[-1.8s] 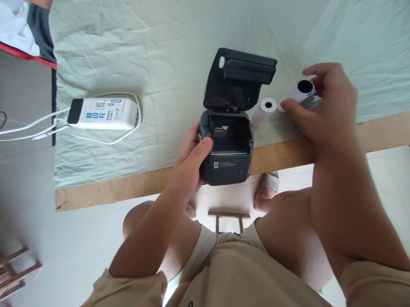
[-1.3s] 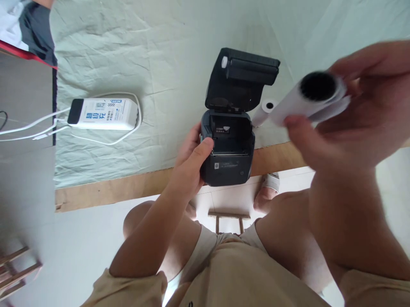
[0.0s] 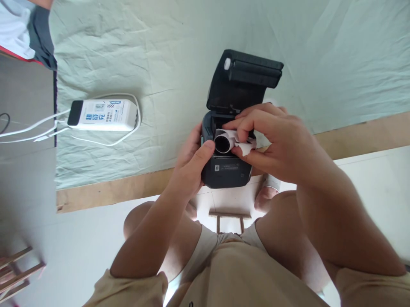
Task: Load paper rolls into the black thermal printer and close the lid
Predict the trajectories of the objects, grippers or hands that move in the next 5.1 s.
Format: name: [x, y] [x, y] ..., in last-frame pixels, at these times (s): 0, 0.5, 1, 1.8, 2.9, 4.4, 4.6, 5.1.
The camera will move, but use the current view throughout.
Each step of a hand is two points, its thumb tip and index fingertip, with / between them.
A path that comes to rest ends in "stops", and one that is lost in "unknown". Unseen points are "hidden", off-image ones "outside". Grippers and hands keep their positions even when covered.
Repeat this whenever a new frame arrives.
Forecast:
thin paper roll with wide black core: [233, 142] [264, 120] [237, 138] [252, 120] [236, 133] [228, 143] stops
left hand: [214, 133]/[216, 122] [213, 135]/[216, 122] [214, 133]/[217, 124] [212, 135]/[217, 125] [214, 133]/[213, 122] [232, 166]/[214, 122] [223, 158]/[214, 124] [232, 163]/[212, 122]
right hand: [241, 145]/[241, 145] [252, 136]/[264, 116] [234, 138]/[240, 141] [239, 137]/[250, 118] [236, 135]/[250, 139] [235, 155]/[234, 165] [238, 155]/[240, 165] [263, 133]/[271, 131]

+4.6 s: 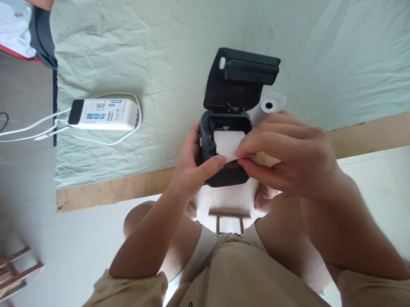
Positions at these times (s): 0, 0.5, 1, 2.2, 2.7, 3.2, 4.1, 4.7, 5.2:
thin paper roll with wide black core: [229, 143] [230, 144] hidden hidden hidden hidden [234, 142] [237, 144] [260, 126]
left hand: [224, 157]/[215, 124] [233, 162]/[213, 121] [231, 161]/[211, 124] [201, 132]/[216, 132] [198, 129]/[205, 144] [201, 130]/[211, 141] [211, 130]/[221, 135] [209, 130]/[222, 138] [202, 127]/[216, 136]
right hand: [239, 154]/[241, 163] [264, 132]/[272, 130] [268, 127]/[278, 135] [249, 129]/[261, 162] [241, 157]/[273, 158] [243, 158]/[279, 150] [250, 130]/[247, 137] [245, 148]/[239, 140] unknown

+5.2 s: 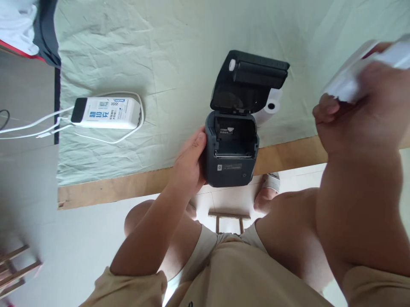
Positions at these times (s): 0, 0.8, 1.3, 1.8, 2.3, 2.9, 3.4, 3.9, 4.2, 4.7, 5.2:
thin paper roll with wide black core: [262, 126] [301, 96] [302, 91] stops
thick paper roll with narrow core: [267, 109] [267, 109] [266, 114] [270, 115] [275, 106] [248, 136] [238, 146] [238, 146] hidden hidden hidden
left hand: [205, 126]/[218, 135] [205, 127]/[218, 136] [204, 127]/[217, 134] [204, 128]/[216, 134] [206, 127]/[219, 134] [219, 133]/[226, 136] [228, 143]/[225, 131] [239, 164]/[221, 122] [234, 168]/[218, 123] [230, 141]/[224, 130] [225, 150]/[221, 128]

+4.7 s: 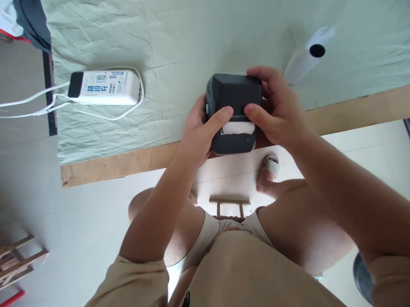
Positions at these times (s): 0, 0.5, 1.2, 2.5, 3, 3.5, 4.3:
black thermal printer: [233, 112] [236, 110] [240, 110] [234, 108] [237, 109] [236, 108] [241, 106]
left hand: [234, 103]/[226, 99] [228, 114]/[223, 98] [232, 102]/[234, 99] [223, 111]/[224, 93] [225, 110]/[224, 95] [219, 110]/[227, 93] [211, 94]/[231, 95]
right hand: [242, 112]/[243, 77] [245, 116]/[243, 82] [248, 109]/[246, 81] [239, 111]/[234, 80] [266, 108]/[255, 76] unknown

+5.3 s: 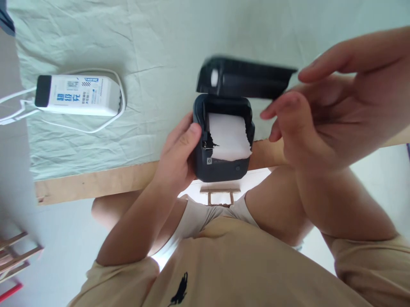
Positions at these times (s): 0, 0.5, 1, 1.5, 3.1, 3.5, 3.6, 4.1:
thin paper roll with wide black core: [311, 75] [311, 75] [311, 75] [311, 75] hidden [258, 108] [233, 125] [230, 121]
thick paper roll with narrow core: [227, 130] [233, 136] [289, 92] [269, 92] stops
left hand: [194, 115]/[214, 117] [213, 122]/[224, 119] [204, 120]/[219, 117] [203, 122]/[218, 114] [198, 123]/[219, 115] [206, 131]/[215, 112] [208, 133]/[214, 109] [211, 129]/[215, 110]
right hand: [265, 101]/[263, 101] [237, 141]/[225, 120] [254, 106]/[268, 97] [294, 94]/[309, 65] unknown

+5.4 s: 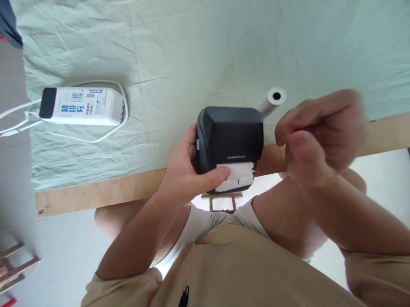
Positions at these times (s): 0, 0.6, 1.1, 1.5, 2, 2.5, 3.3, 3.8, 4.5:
thin paper roll with wide black core: hidden hidden hidden [230, 138] [231, 140] [256, 122] [315, 82] stops
thick paper roll with narrow core: [272, 101] [272, 101] [272, 101] [272, 101] [272, 101] [272, 101] [272, 101] [267, 106] [232, 133]
left hand: [229, 171]/[216, 123] [215, 139]/[218, 121] [201, 128]/[211, 134] [204, 126]/[218, 122] [214, 137]/[219, 119] [213, 130]/[217, 118] [209, 133]/[215, 119] [212, 134]/[218, 120] [212, 136]/[218, 119]

